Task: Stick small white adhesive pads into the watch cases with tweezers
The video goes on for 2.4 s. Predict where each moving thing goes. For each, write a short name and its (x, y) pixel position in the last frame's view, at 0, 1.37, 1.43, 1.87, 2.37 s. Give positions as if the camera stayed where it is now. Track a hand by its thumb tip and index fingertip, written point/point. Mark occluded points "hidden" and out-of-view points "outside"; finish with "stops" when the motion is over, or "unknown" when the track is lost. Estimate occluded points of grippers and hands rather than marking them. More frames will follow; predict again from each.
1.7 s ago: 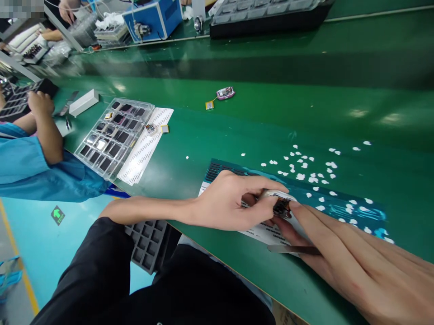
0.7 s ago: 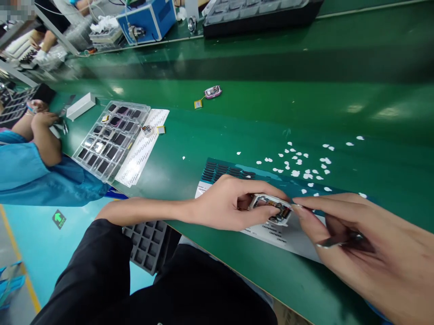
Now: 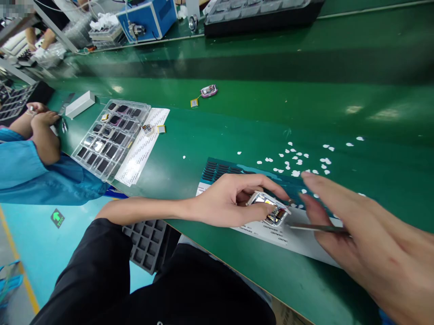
white watch case with yellow-edged battery: (269, 209) (264, 209) (265, 211) (272, 215) (279, 228)
metal tweezers: (322, 228) (308, 256) (328, 254) (320, 218) (360, 210)
left hand: (278, 212)/(285, 205) (271, 211)/(265, 213) (272, 213)/(266, 215) (287, 224)/(285, 213) (290, 238)/(287, 228)
right hand: (311, 208)/(309, 179) (293, 225)/(284, 200) (292, 221)/(279, 200) (293, 212)/(286, 213) (352, 197)/(319, 221)

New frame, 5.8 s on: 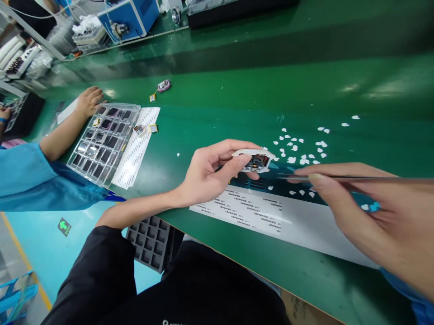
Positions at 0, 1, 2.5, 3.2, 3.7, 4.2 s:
white watch case with yellow-edged battery: (254, 161) (261, 192) (247, 165) (250, 168) (253, 163) (256, 160)
metal tweezers: (359, 180) (348, 215) (300, 240) (301, 232) (302, 226) (319, 228)
left hand: (260, 156)/(264, 156) (257, 188)/(257, 186) (272, 170)/(226, 172) (275, 172)/(233, 174) (276, 165)/(242, 166) (264, 162)/(245, 164)
right hand: (310, 182)/(295, 185) (309, 189)/(282, 169) (296, 238)/(263, 229) unknown

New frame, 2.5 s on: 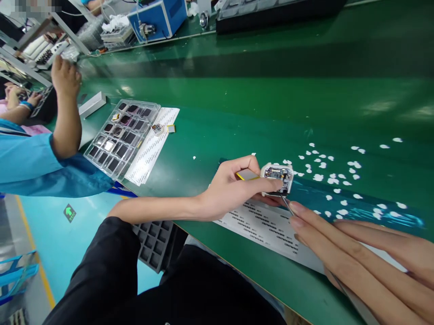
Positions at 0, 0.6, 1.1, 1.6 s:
white watch case with yellow-edged battery: (277, 179) (281, 182) (285, 177) (288, 174)
metal tweezers: (329, 266) (332, 258) (334, 252) (346, 254)
left hand: (309, 188)/(250, 182) (313, 191)/(258, 185) (317, 183)/(269, 179) (298, 178)/(273, 176)

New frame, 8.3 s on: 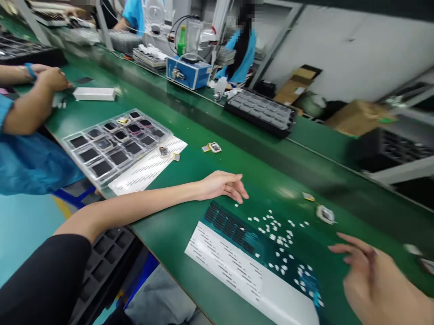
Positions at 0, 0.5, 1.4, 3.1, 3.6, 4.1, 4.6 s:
white watch case with yellow-edged battery: (325, 214) (318, 206) (291, 249) (276, 259) (283, 255) (278, 254) (273, 251)
metal tweezers: hidden hidden (283, 291) hidden (273, 281) (270, 289) (263, 288)
left hand: (246, 170)/(242, 190) (246, 183)/(239, 193) (266, 243)/(265, 240) (268, 255)/(261, 257) (268, 249)/(263, 245) (265, 251)/(256, 241) (261, 253)/(260, 240)

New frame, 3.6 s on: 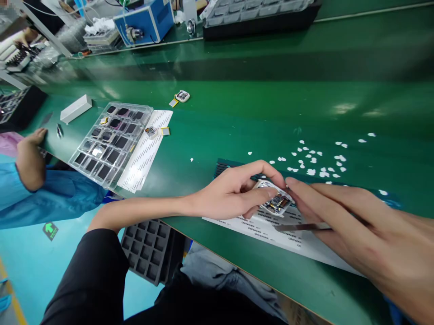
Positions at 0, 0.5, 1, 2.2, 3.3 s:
white watch case with yellow-edged battery: (274, 199) (274, 198) (269, 196) (267, 201) (279, 228)
metal tweezers: (305, 227) (302, 237) (295, 237) (328, 216) (376, 224)
left hand: (286, 192)/(280, 189) (284, 196)/(272, 187) (279, 200)/(275, 186) (279, 206)/(283, 194) (277, 227)/(286, 229)
right hand: (318, 210)/(299, 184) (311, 225)/(294, 200) (306, 221)/(279, 202) (287, 199)/(283, 199) (375, 217)/(346, 231)

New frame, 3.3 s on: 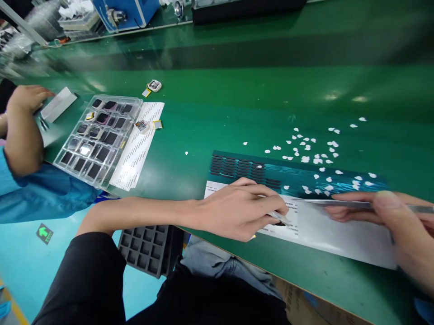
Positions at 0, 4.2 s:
white watch case with yellow-edged battery: (278, 218) (273, 173)
left hand: (274, 215)/(282, 217) (275, 168)/(275, 169)

